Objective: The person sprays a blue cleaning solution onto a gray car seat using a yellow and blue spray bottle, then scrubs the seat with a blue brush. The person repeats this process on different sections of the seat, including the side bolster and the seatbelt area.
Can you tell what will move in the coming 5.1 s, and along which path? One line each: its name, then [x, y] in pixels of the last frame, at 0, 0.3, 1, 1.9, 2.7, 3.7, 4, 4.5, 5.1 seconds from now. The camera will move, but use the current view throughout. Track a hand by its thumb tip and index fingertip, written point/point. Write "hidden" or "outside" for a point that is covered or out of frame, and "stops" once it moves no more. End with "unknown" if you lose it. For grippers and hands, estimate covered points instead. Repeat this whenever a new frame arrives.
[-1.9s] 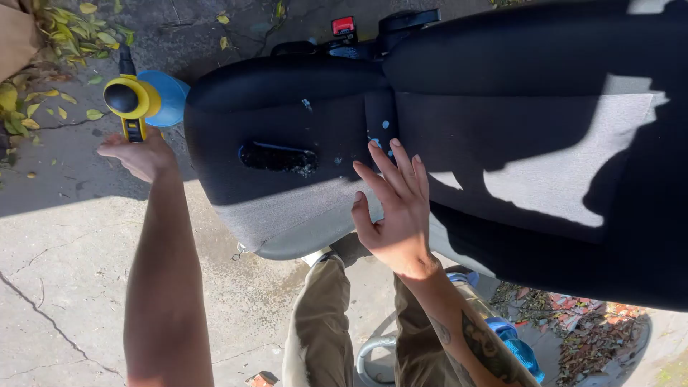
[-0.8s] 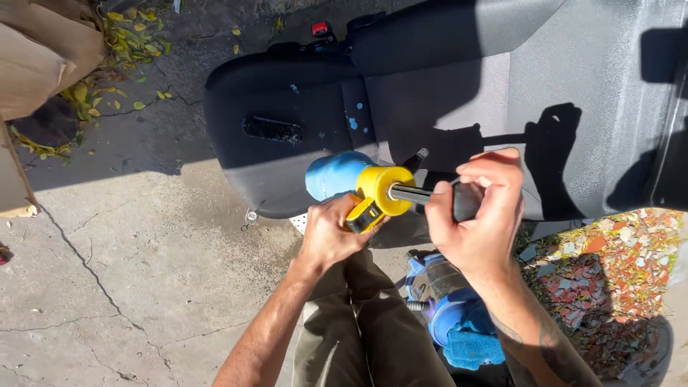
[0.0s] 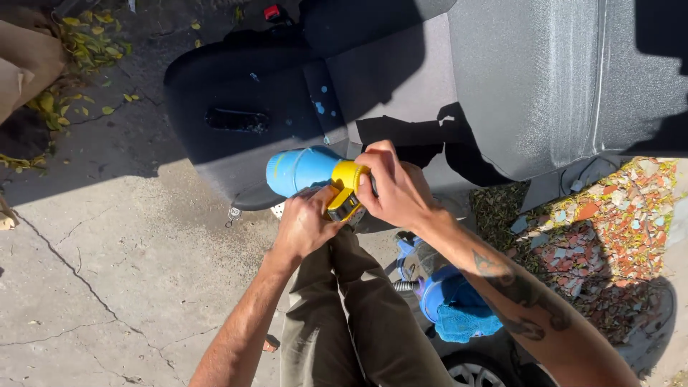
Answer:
yellow and blue pump spray bottle: [323, 174] [337, 176] [349, 181] [381, 225] [384, 242] [332, 188] [337, 180] [328, 123] [302, 105]
left hand: [346, 220]/[335, 204] [358, 220]/[345, 204] [369, 221]/[355, 206] [414, 268]/[392, 259] [379, 291]/[380, 276] [300, 222]/[316, 213] [302, 225]/[319, 214] [288, 164]/[307, 167] [265, 123]/[279, 127]
right hand: [364, 174]/[361, 162] [373, 172]/[367, 152] [425, 182]/[417, 164] [446, 239]/[445, 205] [394, 267]/[394, 249] [395, 218]/[387, 197] [389, 221]/[386, 200] [396, 219]/[389, 202] [399, 219]/[391, 201]

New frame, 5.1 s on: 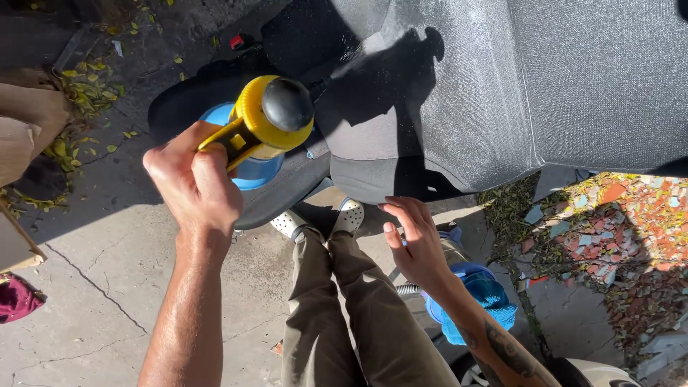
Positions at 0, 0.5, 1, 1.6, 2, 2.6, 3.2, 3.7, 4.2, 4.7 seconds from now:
yellow and blue pump spray bottle: [258, 129] [279, 205] [271, 199] [295, 220] [214, 203] [236, 177] [270, 165] stops
blue scrub brush with black bristles: [218, 146] [218, 146] [218, 146] [218, 146] [218, 146] [282, 158] [323, 202] [497, 148] [542, 138] [460, 114]
left hand: [218, 154]/[237, 154] [240, 240]/[258, 228] [243, 248]/[260, 237] [276, 249]/[293, 236] [251, 240]/[234, 241] [258, 204]/[244, 206] [415, 201]/[397, 168] [517, 171]/[491, 154] [570, 153]/[541, 141] [480, 121]/[456, 118]
right hand: [388, 223]/[379, 205] [385, 223]/[377, 209] [384, 225]/[372, 211] [364, 235]/[358, 221] [285, 193]/[287, 158] [305, 180]/[339, 169] [413, 262]/[430, 214] outside outside outside

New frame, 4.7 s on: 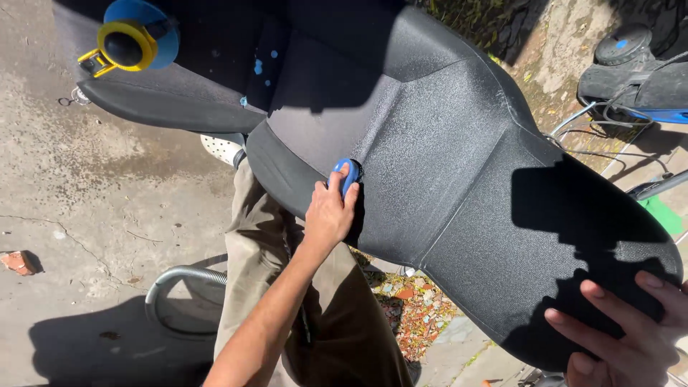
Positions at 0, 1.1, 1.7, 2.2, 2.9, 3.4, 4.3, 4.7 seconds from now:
blue scrub brush with black bristles: [342, 183] [335, 158] [401, 132] [446, 126] [499, 103] [465, 28] [497, 34] [511, 137]
left hand: [355, 188]/[344, 170] [365, 171]/[354, 152] [439, 177]/[433, 152] [459, 157]/[448, 145] [514, 132]/[503, 119] [464, 83]/[456, 60] [497, 78]/[508, 52] [510, 183]/[509, 151]
right hand: [570, 347]/[552, 313] [544, 338]/[523, 296] [628, 189]/[579, 166] [586, 134]/[517, 152] [599, 114]/[526, 132] [589, 130]/[536, 130] [584, 116]/[566, 96] [567, 110]/[518, 79]

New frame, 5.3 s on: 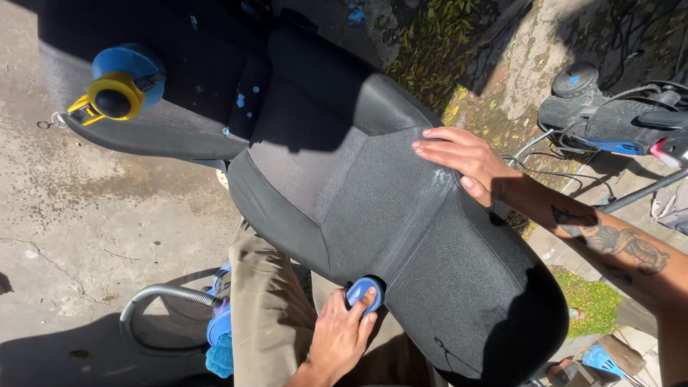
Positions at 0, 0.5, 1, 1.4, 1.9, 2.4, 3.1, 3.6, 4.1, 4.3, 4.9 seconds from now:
blue scrub brush with black bristles: [361, 300] [360, 297] [360, 298] [363, 269] [359, 273] [341, 278] [384, 155] [382, 147] [370, 159] [320, 252] [366, 148]
left hand: [373, 314]/[372, 292] [375, 310]/[373, 290] [374, 312]/[373, 290] [377, 282]/[377, 261] [373, 286]/[369, 261] [355, 287]/[353, 269] [401, 161]/[396, 144] [399, 156]/[391, 139] [385, 169]/[381, 149] [335, 258]/[330, 245] [383, 157]/[378, 141]
right hand: [459, 177]/[417, 155] [456, 179]/[423, 145] [453, 179]/[414, 140] [409, 150]/[387, 125] [414, 129]/[392, 106] [411, 130]/[385, 113] [406, 132]/[382, 112] [403, 135]/[379, 114] [408, 136]/[382, 111] [411, 137]/[384, 113] [422, 132]/[393, 101]

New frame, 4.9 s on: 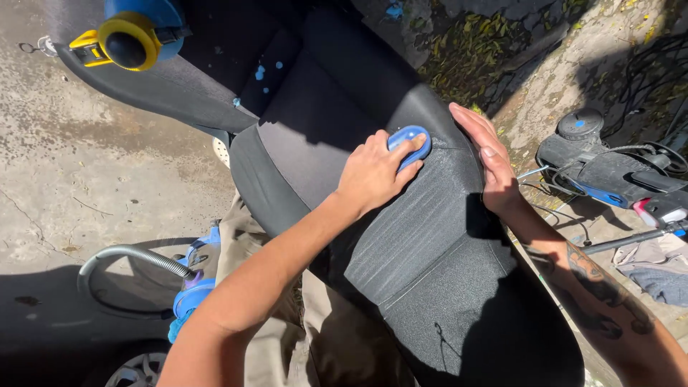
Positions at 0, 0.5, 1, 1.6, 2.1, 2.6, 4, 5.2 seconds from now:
blue scrub brush with black bristles: [401, 149] [438, 142] [449, 157] [456, 175] [380, 293] [363, 297] [346, 250] [398, 250]
left hand: [419, 163]/[415, 144] [461, 159]/[461, 133] [464, 175]/[480, 150] [474, 195]/[478, 175] [394, 311]/[395, 283] [379, 309]/[378, 286] [362, 257]/[356, 236] [416, 265]/[415, 239]
right hand: [478, 147]/[450, 105] [499, 142]/[458, 98] [528, 135]/[481, 88] [524, 144]/[479, 97] [506, 136]/[471, 97] [516, 126]/[484, 90] [510, 125]/[479, 90] [486, 153]/[459, 99]

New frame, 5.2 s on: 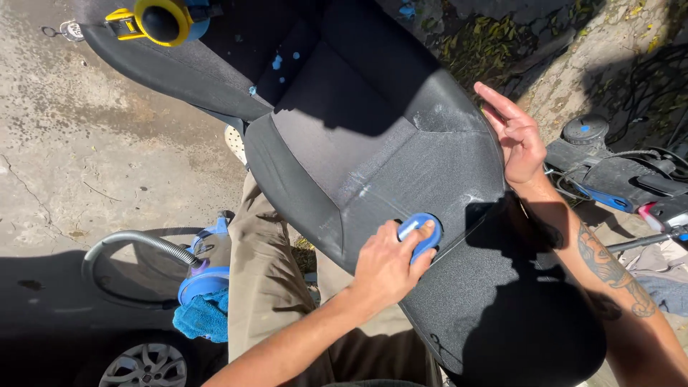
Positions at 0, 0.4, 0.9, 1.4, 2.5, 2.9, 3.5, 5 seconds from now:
yellow and blue pump spray bottle: [169, 17] [169, 17] [169, 17] [169, 17] outside [124, 26] [135, 44] [151, 172]
blue scrub brush with black bristles: [413, 236] [409, 206] [387, 148] [294, 102] [176, 5] outside stops
left hand: [431, 252]/[429, 227] [426, 219]/[422, 198] [406, 158]/[398, 137] [302, 110]/[291, 87] [109, 38]/[98, 14] [105, 73]/[81, 49] [121, 87]/[102, 64] [111, 207]/[122, 210]
right hand: [505, 137]/[478, 85] [491, 141]/[462, 92] [492, 141]/[463, 89] [475, 126]/[448, 74] outside [152, 74]/[151, 72] [184, 82]/[178, 46] [218, 242]/[238, 231]

